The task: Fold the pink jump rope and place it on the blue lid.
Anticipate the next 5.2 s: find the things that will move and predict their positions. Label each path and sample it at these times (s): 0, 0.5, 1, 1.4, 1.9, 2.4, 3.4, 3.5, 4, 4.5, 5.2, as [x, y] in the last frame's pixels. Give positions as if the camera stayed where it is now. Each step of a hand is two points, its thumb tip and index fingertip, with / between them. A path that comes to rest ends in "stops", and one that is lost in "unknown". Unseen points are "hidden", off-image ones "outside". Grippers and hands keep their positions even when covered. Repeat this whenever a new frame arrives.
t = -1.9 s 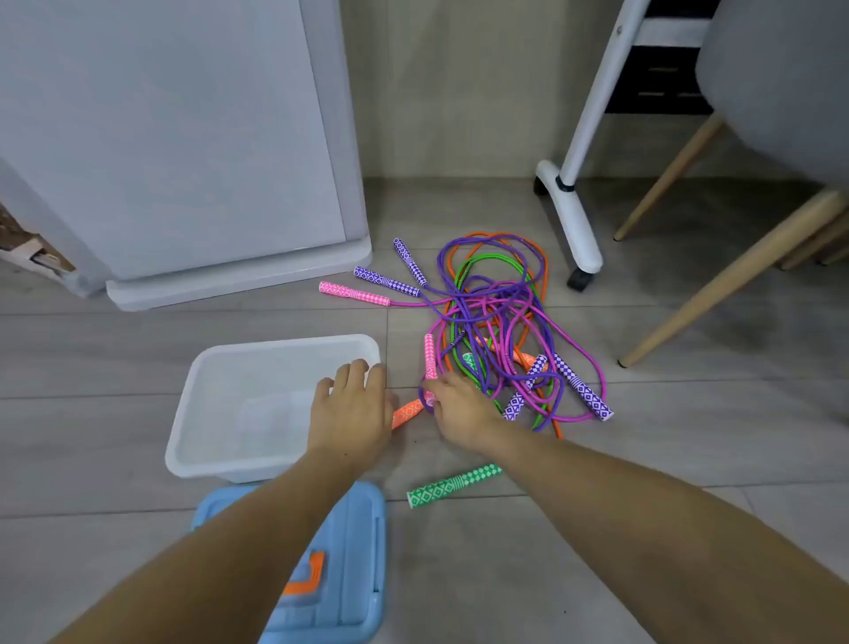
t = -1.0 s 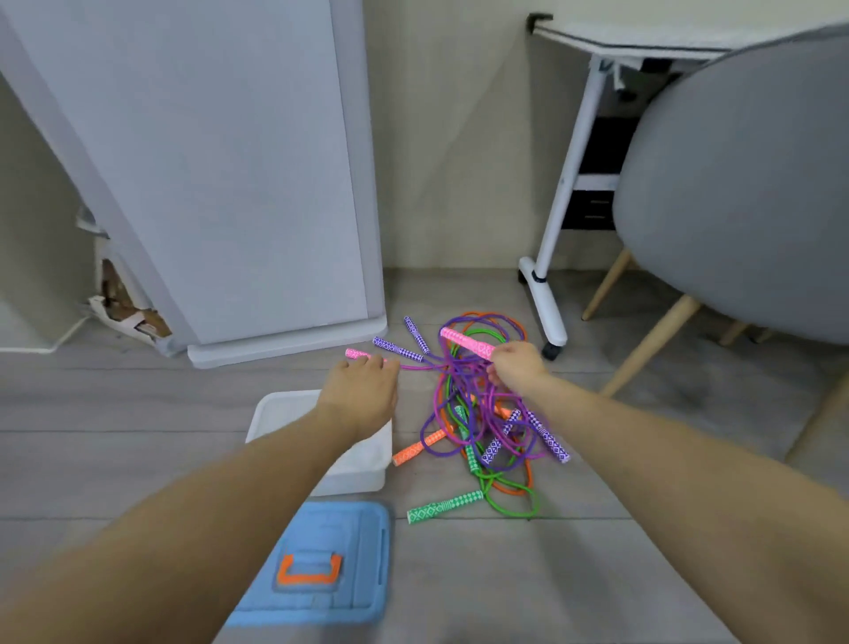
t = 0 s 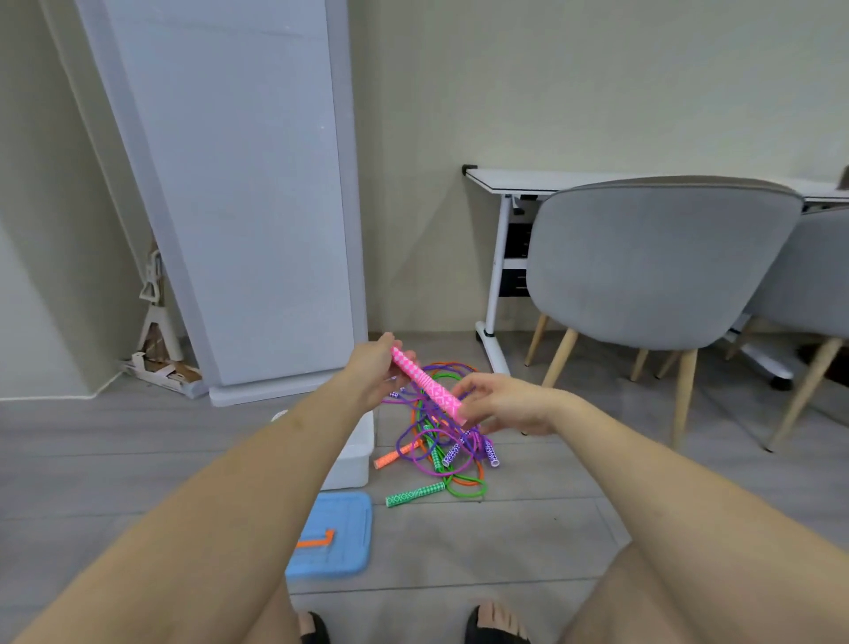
pink jump rope: [432, 393] [419, 365] [434, 337] [427, 333] [419, 323] [420, 319] [434, 330] [433, 335] [402, 320] [391, 328] [373, 341]
left hand: [394, 342]/[405, 349] [400, 314]/[417, 334] [371, 335]/[385, 343] [376, 329]/[388, 335] [387, 327]/[402, 325] [365, 310]/[381, 314] [362, 315]/[375, 312] [349, 309]/[361, 305] [376, 320]/[391, 323] [386, 320]/[398, 320] [345, 304]/[354, 306]
right hand: [459, 414]/[451, 403] [432, 372]/[433, 379] [459, 305]/[447, 312] [452, 299]/[450, 304] [425, 283]/[418, 277] [433, 314]/[428, 324] [455, 340]/[444, 342] [462, 350]/[459, 355] [413, 318]/[405, 311] [405, 329]/[400, 326] [426, 359]/[424, 367]

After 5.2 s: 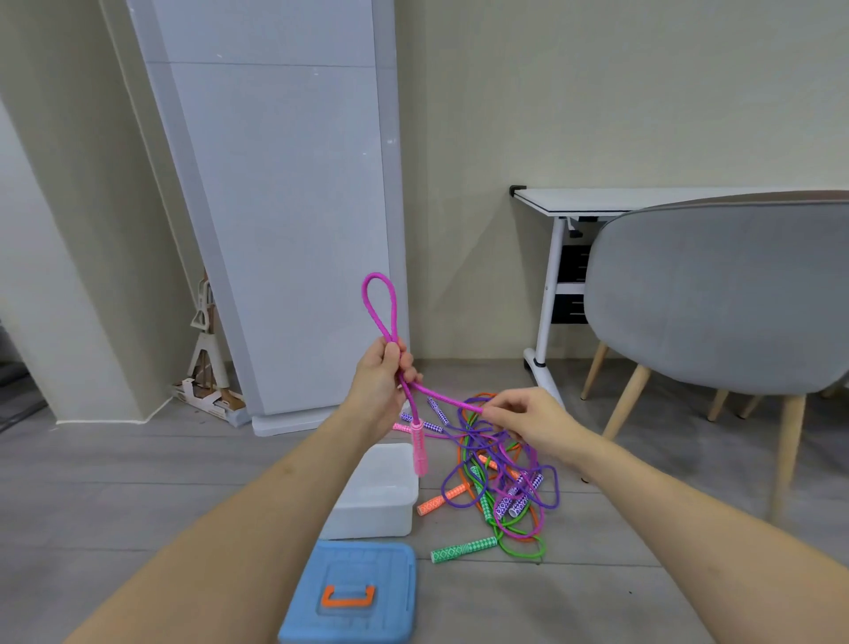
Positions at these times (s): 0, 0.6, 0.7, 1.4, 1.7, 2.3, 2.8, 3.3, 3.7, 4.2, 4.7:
pink jump rope: [424, 390] [415, 400] [420, 401] [458, 419] [457, 424] [461, 431] [400, 382] [424, 373] [431, 374] [448, 368] [446, 373]
left hand: [393, 348]/[404, 352] [410, 374]/[423, 383] [421, 378]/[435, 387] [462, 400]/[470, 406] [461, 401]/[470, 408] [467, 419]/[480, 429] [391, 378]/[408, 386] [422, 373]/[436, 379] [429, 368]/[444, 375] [451, 365]/[468, 369] [452, 369]/[465, 382]
right hand: [485, 413]/[483, 422] [505, 391]/[503, 403] [497, 384]/[496, 396] [474, 387]/[474, 396] [471, 393]/[469, 401] [470, 409]/[471, 414] [516, 393]/[522, 409] [490, 356]/[475, 344] [477, 359]/[472, 352] [468, 369]/[456, 346] [460, 369]/[459, 362]

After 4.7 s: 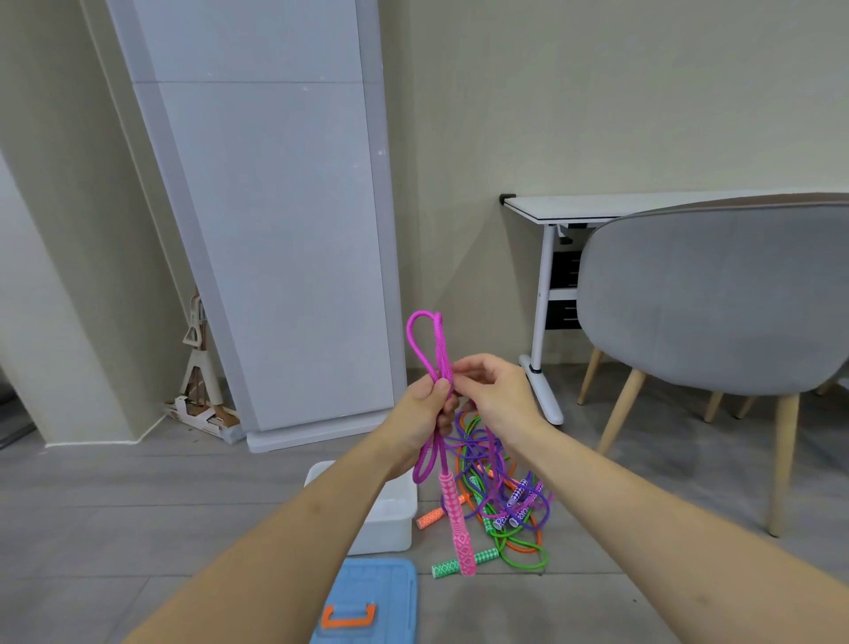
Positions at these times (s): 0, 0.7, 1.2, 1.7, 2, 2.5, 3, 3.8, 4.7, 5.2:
pink jump rope: [440, 385] [409, 377] [372, 400] [408, 411] [433, 416] [441, 428] [389, 386] [415, 392] [373, 389] [372, 416]
left hand: [446, 380]/[460, 393] [398, 357]/[414, 367] [347, 345]/[356, 353] [411, 365]/[426, 377] [437, 380]/[451, 394] [441, 445]/[424, 451] [398, 378]/[393, 392] [421, 369]/[427, 391] [349, 347]/[359, 356] [379, 364]/[380, 386]
right hand: [454, 381]/[453, 373] [465, 406]/[465, 412] [513, 420]/[510, 429] [458, 392]/[452, 396] [453, 397]/[455, 393] [488, 408]/[492, 405] [520, 368]/[511, 381] [459, 375]/[451, 366] [486, 421]/[485, 436] [513, 408]/[509, 421]

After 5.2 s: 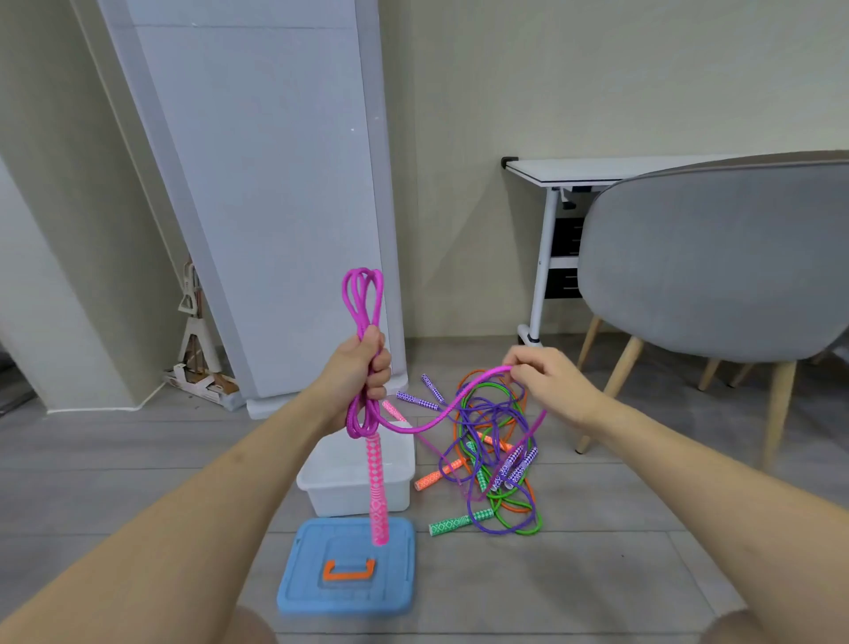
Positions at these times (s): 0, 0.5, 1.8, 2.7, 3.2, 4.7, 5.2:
pink jump rope: [369, 378] [413, 378] [377, 356] [408, 352] [420, 356] [384, 379] [422, 381]
left hand: [376, 327]/[377, 349] [423, 344]/[431, 366] [384, 316]/[372, 336] [418, 317]/[416, 338] [424, 314]/[441, 331] [388, 330]/[396, 352] [426, 343]/[439, 361]
right hand: [512, 370]/[508, 384] [459, 367]/[455, 380] [540, 314]/[550, 350] [449, 335]/[438, 324] [444, 344]/[428, 329] [495, 381]/[490, 398] [461, 346]/[455, 359]

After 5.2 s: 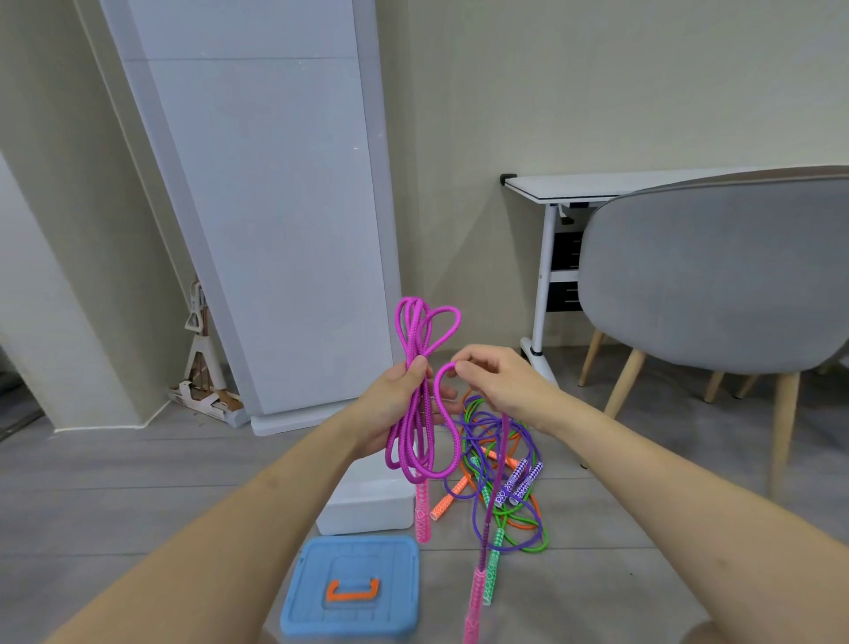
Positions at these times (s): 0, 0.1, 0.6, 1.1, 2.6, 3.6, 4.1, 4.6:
pink jump rope: [423, 398] [424, 398] [418, 388] [394, 354] [448, 413] [437, 369] [454, 433] [437, 402]
left hand: [426, 361]/[439, 378] [429, 361]/[447, 377] [430, 347]/[431, 366] [397, 325]/[391, 344] [433, 406]/[426, 404] [435, 343]/[431, 363] [454, 410]/[454, 406] [434, 380]/[436, 393]
right hand: [461, 363]/[454, 376] [457, 361]/[451, 374] [454, 371]/[454, 383] [483, 367]/[492, 392] [469, 327]/[472, 345] [468, 385]/[477, 403] [473, 389]/[482, 402] [453, 363]/[468, 380]

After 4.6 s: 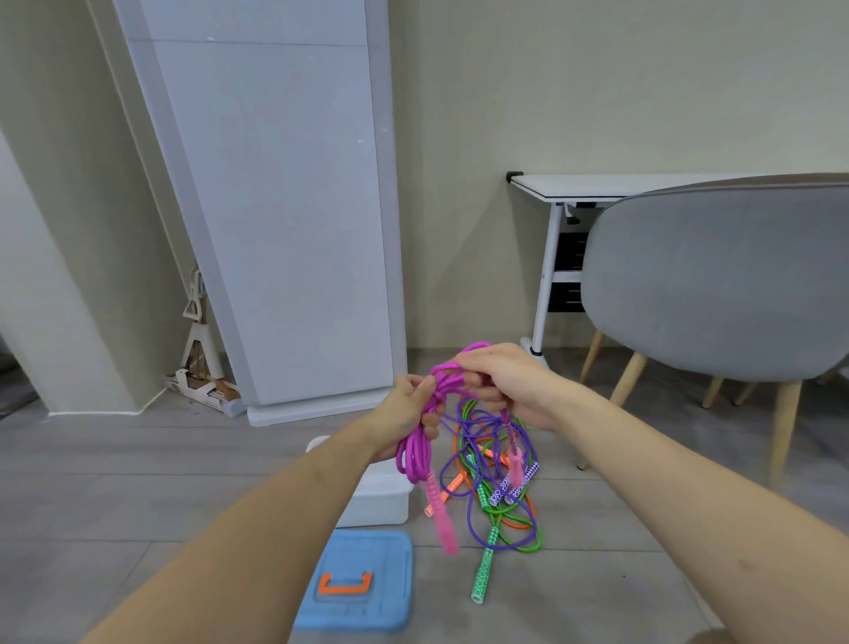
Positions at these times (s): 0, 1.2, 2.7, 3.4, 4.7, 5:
pink jump rope: [438, 398] [444, 414] [450, 356] [459, 362] [435, 353] [433, 353]
left hand: [435, 376]/[436, 390] [433, 399]/[423, 390] [440, 323]/[465, 336] [440, 337]/[457, 344] [437, 328]/[439, 342] [429, 324]/[433, 339]
right hand: [455, 360]/[471, 377] [452, 393]/[463, 412] [466, 338]/[458, 337] [471, 338]/[470, 347] [458, 383]/[458, 375] [465, 370]/[468, 390]

